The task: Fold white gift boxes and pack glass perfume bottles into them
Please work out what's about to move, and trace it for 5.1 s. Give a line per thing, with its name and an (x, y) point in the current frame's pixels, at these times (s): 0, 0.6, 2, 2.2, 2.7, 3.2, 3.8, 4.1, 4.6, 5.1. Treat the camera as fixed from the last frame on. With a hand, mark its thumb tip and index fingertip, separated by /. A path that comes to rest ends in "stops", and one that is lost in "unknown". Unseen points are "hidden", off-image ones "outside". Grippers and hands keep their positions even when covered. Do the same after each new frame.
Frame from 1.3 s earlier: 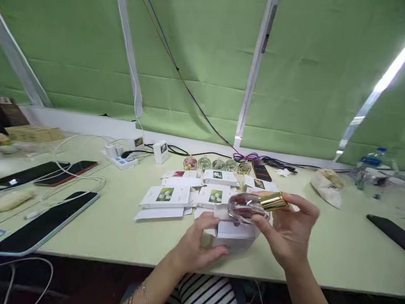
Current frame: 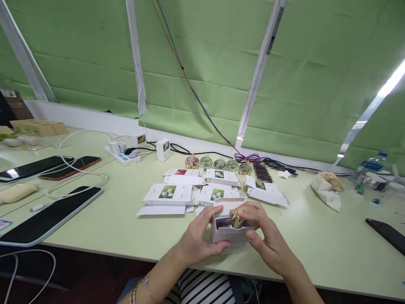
left hand: (227, 243)/(222, 209) (228, 241)/(224, 208) (217, 235)/(222, 220) (216, 236)/(227, 227) (218, 236)/(212, 215) (218, 233)/(221, 218) (218, 236)/(216, 224) (212, 238)/(221, 222) (210, 221)/(209, 220) (213, 223)/(207, 234)
right hand: (248, 231)/(238, 217) (238, 235)/(231, 225) (239, 238)/(249, 217) (238, 241)/(250, 220) (243, 240)/(240, 226) (253, 226)/(239, 219) (261, 236)/(244, 233) (248, 231)/(253, 229) (246, 228)/(242, 229) (245, 233)/(242, 232)

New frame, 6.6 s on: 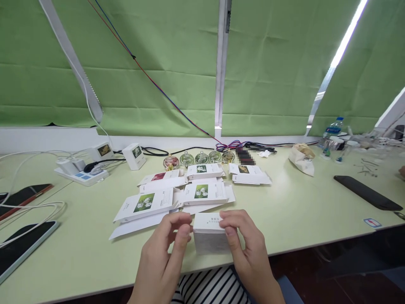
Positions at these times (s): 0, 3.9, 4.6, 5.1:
white gift box with red picture: (211, 233) (140, 157) stops
left hand: (189, 227)/(192, 224) (161, 187)/(166, 170) (158, 194)/(167, 173) (161, 187)/(164, 162)

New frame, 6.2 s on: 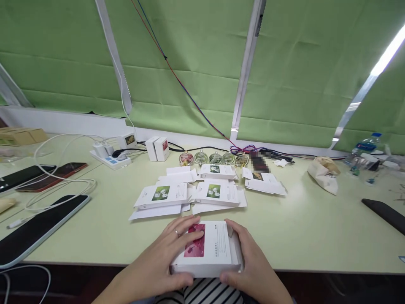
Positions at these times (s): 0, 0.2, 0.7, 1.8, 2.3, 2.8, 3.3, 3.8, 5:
left hand: (192, 284)/(203, 235) (193, 283)/(204, 236) (191, 281)/(203, 227) (189, 263)/(204, 236) (188, 259)/(204, 235) (189, 259)/(204, 234) (190, 259)/(205, 234) stops
right hand: (222, 274)/(227, 223) (226, 270)/(227, 224) (222, 270)/(229, 223) (240, 261)/(230, 227) (234, 259)/(230, 228) (232, 275)/(232, 220) (232, 272)/(234, 220) (234, 283)/(228, 225) (228, 280)/(232, 222)

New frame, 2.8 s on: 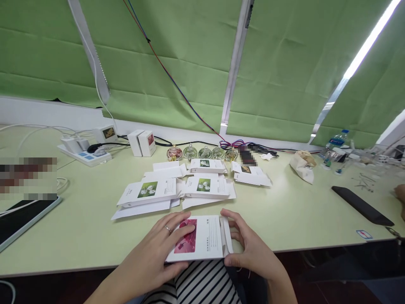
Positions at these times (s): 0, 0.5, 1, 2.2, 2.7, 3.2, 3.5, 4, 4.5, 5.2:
right hand: (222, 264)/(222, 213) (222, 261)/(224, 212) (223, 271)/(218, 218) (218, 269)/(222, 215) (237, 243)/(231, 211) (233, 237)/(228, 217) (232, 236)/(227, 217) (228, 244)/(222, 226) (226, 250)/(220, 230) (210, 271)/(207, 219)

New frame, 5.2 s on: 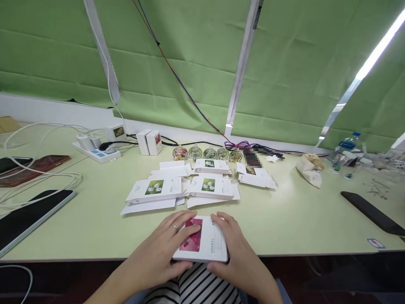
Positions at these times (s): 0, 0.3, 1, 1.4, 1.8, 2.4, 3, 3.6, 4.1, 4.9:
white gift box with pink flower picture: (202, 239) (237, 230) (249, 205) stops
plain white cardboard insert: (172, 170) (172, 170) (172, 170) (172, 170) (172, 172) (164, 186) (184, 241) (186, 246) (186, 244) (185, 243)
left hand: (185, 257)/(201, 227) (182, 261)/(187, 211) (187, 260)/(195, 221) (172, 227)/(182, 207) (164, 165)/(162, 162) (151, 165)/(149, 171) (163, 221)/(171, 211) (160, 303)/(182, 222) (165, 277)/(180, 221) (169, 280)/(181, 220)
right hand: (213, 269)/(211, 218) (245, 256)/(249, 208) (245, 225)/(250, 200) (273, 209)/(264, 194) (266, 207)/(254, 197) (267, 211)/(255, 202) (242, 253)/(239, 238) (202, 264)/(211, 224) (207, 256)/(207, 231) (209, 251)/(207, 232)

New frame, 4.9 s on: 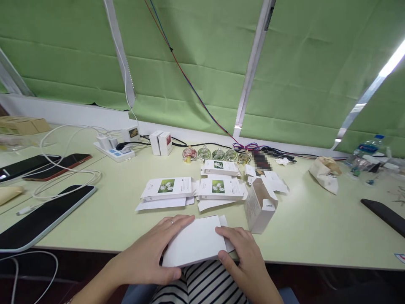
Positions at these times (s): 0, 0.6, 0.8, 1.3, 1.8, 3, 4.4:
right hand: (219, 251)/(217, 231) (219, 250)/(217, 230) (220, 251)/(217, 230) (219, 252)/(216, 233) (218, 253)/(216, 232) (217, 252)/(215, 233) (219, 273)/(214, 223)

